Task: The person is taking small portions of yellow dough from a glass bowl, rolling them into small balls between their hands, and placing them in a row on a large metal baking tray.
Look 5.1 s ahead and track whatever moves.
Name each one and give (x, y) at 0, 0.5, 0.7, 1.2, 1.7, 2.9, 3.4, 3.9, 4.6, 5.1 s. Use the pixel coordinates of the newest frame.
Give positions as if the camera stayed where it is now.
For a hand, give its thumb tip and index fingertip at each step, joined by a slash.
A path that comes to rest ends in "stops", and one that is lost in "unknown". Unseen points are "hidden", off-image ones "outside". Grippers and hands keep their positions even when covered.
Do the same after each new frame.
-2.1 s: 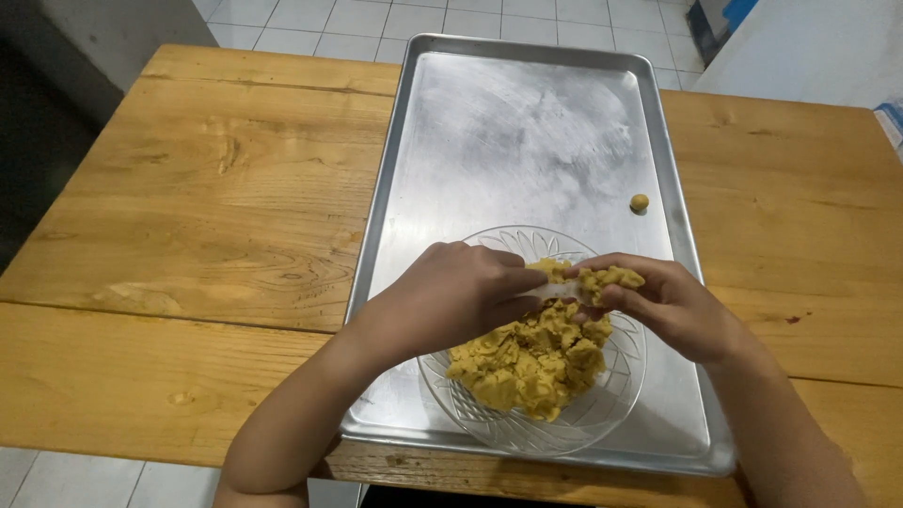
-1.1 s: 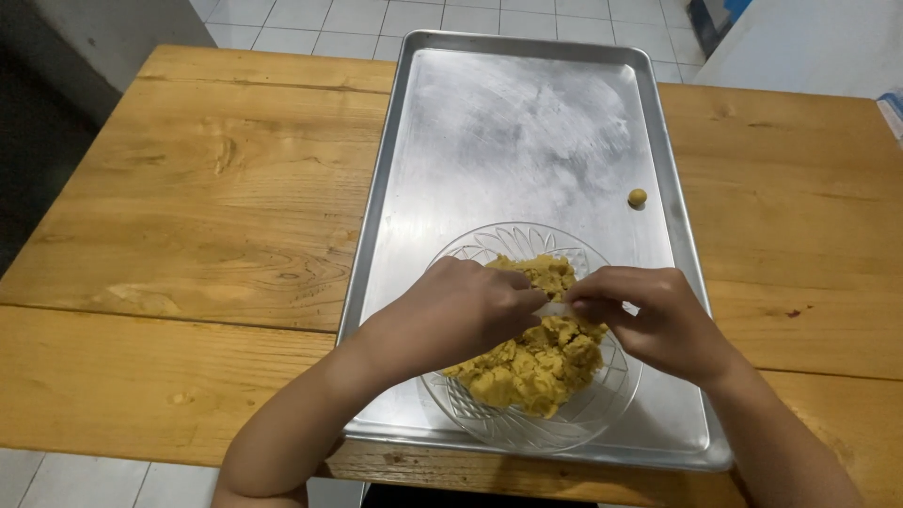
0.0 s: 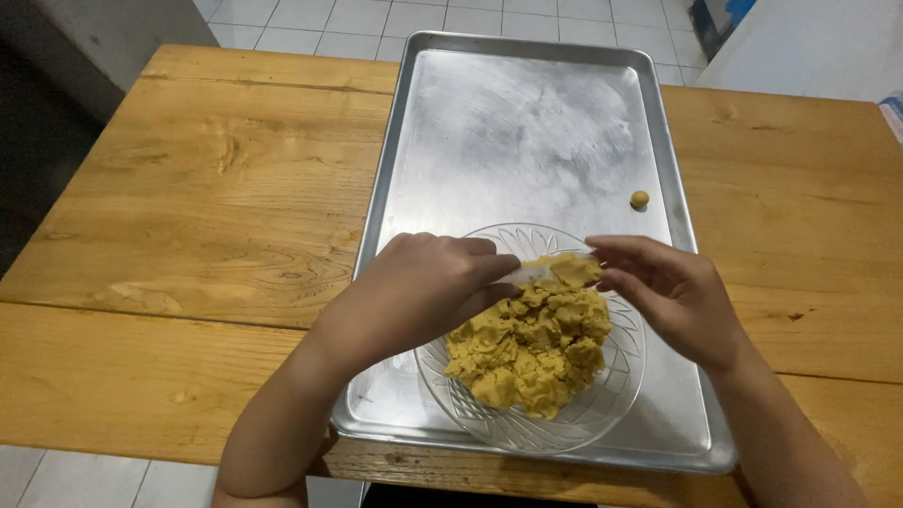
translucent plastic spoon: (528, 275) (520, 268) (520, 269) (517, 272) (533, 281) (546, 279) (543, 282) (544, 278) (533, 270) (555, 277)
yellow dough ball: (574, 270) (564, 263) (563, 262) (560, 267) (581, 279) (587, 276) (587, 280) (596, 272) (584, 262) (597, 259)
left hand: (505, 293)/(514, 273) (496, 287)/(505, 269) (498, 288)/(504, 267) (500, 289)/(482, 283) (518, 296)/(509, 287) (525, 294)/(529, 283) (521, 296)/(525, 286) (525, 296)/(516, 284) (513, 292)/(500, 282) (526, 296)/(540, 278)
right hand: (604, 279)/(589, 244) (582, 316)/(569, 299) (587, 315)/(578, 309) (599, 317)/(568, 297) (612, 290)/(603, 272) (578, 302)/(576, 245) (582, 312)/(570, 258) (643, 261)/(597, 231) (610, 284)/(584, 257) (592, 279)/(588, 236)

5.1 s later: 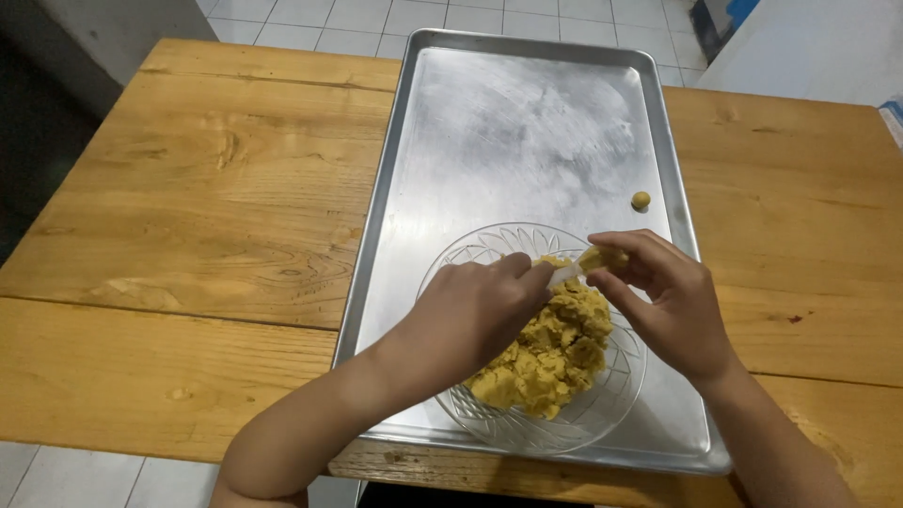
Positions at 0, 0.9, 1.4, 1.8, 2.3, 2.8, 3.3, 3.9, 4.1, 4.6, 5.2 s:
translucent plastic spoon: (560, 275) (548, 376) stops
left hand: (529, 294)/(544, 277) (512, 371)/(521, 328) (615, 261)/(622, 213) (566, 251)/(590, 243) (567, 261)/(589, 247) (444, 332)/(487, 258) (535, 289)/(586, 249) (514, 261)/(580, 244) (519, 249)/(587, 236) (502, 234)/(573, 213) (551, 256)/(615, 251)
right hand: (596, 279)/(592, 236) (626, 276)/(604, 251) (585, 304)/(584, 298) (552, 330)/(546, 326) (562, 393)/(596, 309) (477, 395)/(451, 272) (477, 353)/(429, 239) (446, 390)/(407, 278) (478, 358)/(436, 253) (453, 407)/(414, 278) (478, 323)/(452, 217)

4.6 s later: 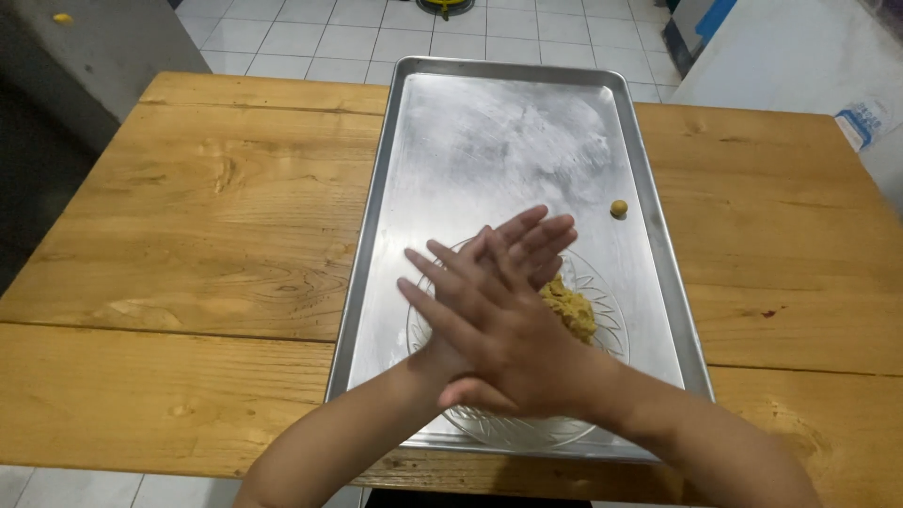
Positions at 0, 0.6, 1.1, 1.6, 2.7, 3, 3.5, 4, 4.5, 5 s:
yellow dough ball: hidden hidden hidden hidden hidden hidden (533, 304) (575, 317) (579, 318) (582, 324)
left hand: (486, 240)/(551, 219) (532, 258)/(590, 252) (511, 256)/(578, 238) (504, 249)/(577, 228) (528, 280)/(586, 245) (521, 263)/(545, 266) (522, 246)/(579, 239) (588, 333)/(616, 296) (582, 332)/(602, 291) (580, 340)/(608, 293)
right hand: (445, 394)/(406, 281) (465, 317)/(439, 225) (450, 378)/(418, 263) (441, 401)/(401, 280) (460, 418)/(406, 290) (508, 316)/(488, 225) (525, 323)/(534, 278) (573, 323)/(577, 301) (571, 321)/(581, 295) (567, 334)/(577, 301)

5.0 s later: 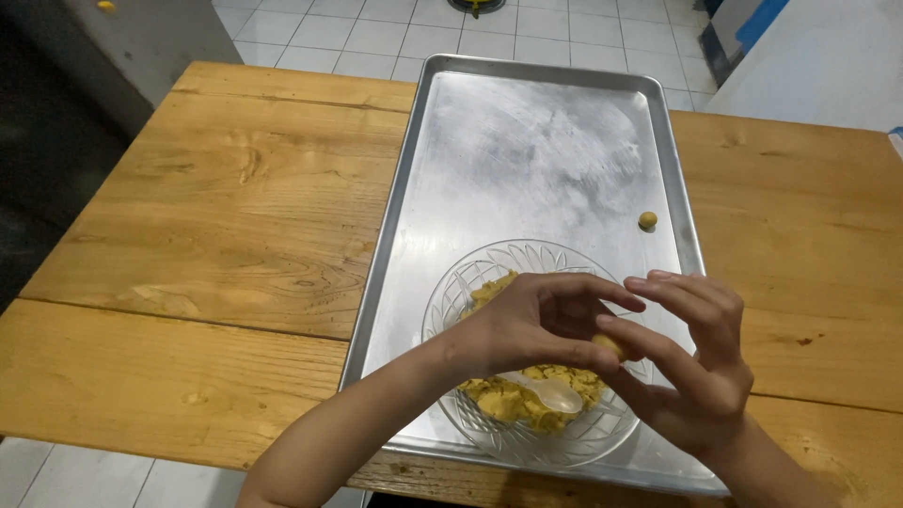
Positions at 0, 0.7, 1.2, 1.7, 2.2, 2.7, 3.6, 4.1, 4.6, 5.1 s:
left hand: (608, 363)/(640, 315) (605, 356)/(636, 298) (607, 358)/(637, 303) (609, 356)/(636, 311) (611, 355)/(639, 317) (608, 356)/(640, 315) (605, 347)/(640, 304) (605, 347)/(635, 307) (606, 344)/(634, 305) (604, 347)/(631, 297)
right hand: (592, 354)/(605, 320) (592, 348)/(609, 321) (593, 347)/(609, 324) (592, 343)/(608, 325) (580, 344)/(619, 322) (594, 344)/(611, 322) (587, 338)/(612, 321) (586, 334)/(608, 319) (579, 336)/(610, 312) (596, 337)/(618, 306)

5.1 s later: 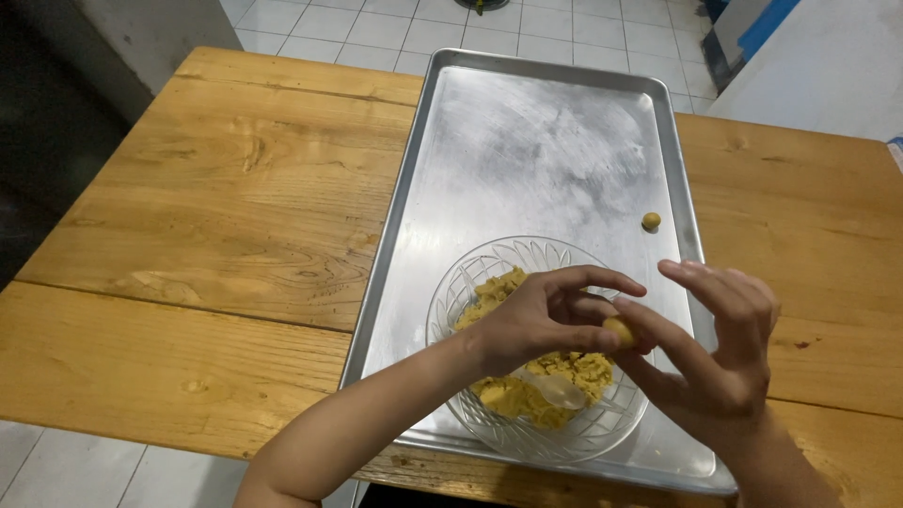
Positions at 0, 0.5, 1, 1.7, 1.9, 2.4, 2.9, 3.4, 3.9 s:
yellow dough ball: (618, 333) (616, 333) (641, 198) (616, 213) (614, 212) stops
left hand: (615, 341)/(641, 293) (614, 358)/(639, 275) (609, 312)/(609, 252) (614, 321)/(624, 282) (613, 319)/(622, 280) (615, 325)/(623, 283) (614, 325)/(623, 286) (613, 326)/(623, 287) (607, 313)/(621, 287)
right hand: (605, 332)/(628, 301) (622, 364)/(609, 308) (634, 215)/(635, 189) (611, 224)/(614, 205) (639, 206)/(639, 183) (648, 232)/(643, 207) (629, 226)/(627, 195) (610, 223)/(606, 204) (660, 215)/(649, 202)

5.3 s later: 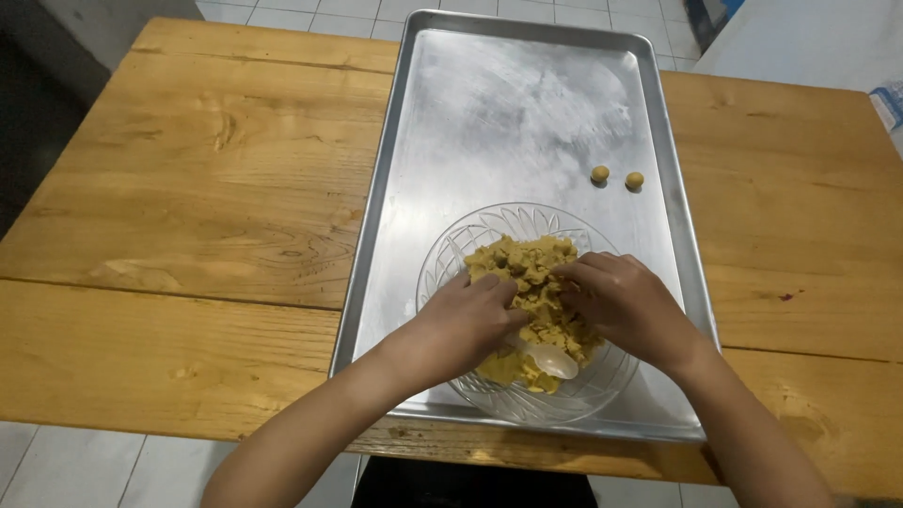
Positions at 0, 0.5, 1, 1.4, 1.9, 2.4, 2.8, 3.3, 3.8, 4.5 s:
translucent plastic spoon: (525, 349) (523, 274) (531, 289) (538, 286) (541, 285) (547, 294) (549, 299) (545, 287) (542, 281) (546, 290)
small piece of yellow dough: hidden (589, 262) (565, 291) (572, 288) (573, 289) (581, 297) (588, 296) (580, 291) (574, 279) (587, 277)
left hand: (505, 341)/(516, 321) (501, 288)/(507, 272) (523, 293)/(522, 287) (527, 294)/(534, 282) (526, 292)/(535, 286) (519, 297)/(539, 291) (517, 300)/(536, 295) (527, 296)/(537, 287) (526, 290)/(531, 278) (529, 300)/(525, 296)
right hand: (567, 294)/(556, 273) (592, 274)/(584, 248) (571, 288)/(565, 274) (595, 273)/(556, 265) (572, 312)/(556, 277) (562, 308)/(552, 292) (572, 306)/(552, 302) (607, 262)/(551, 282) (589, 276)/(561, 255) (577, 286)/(580, 262)

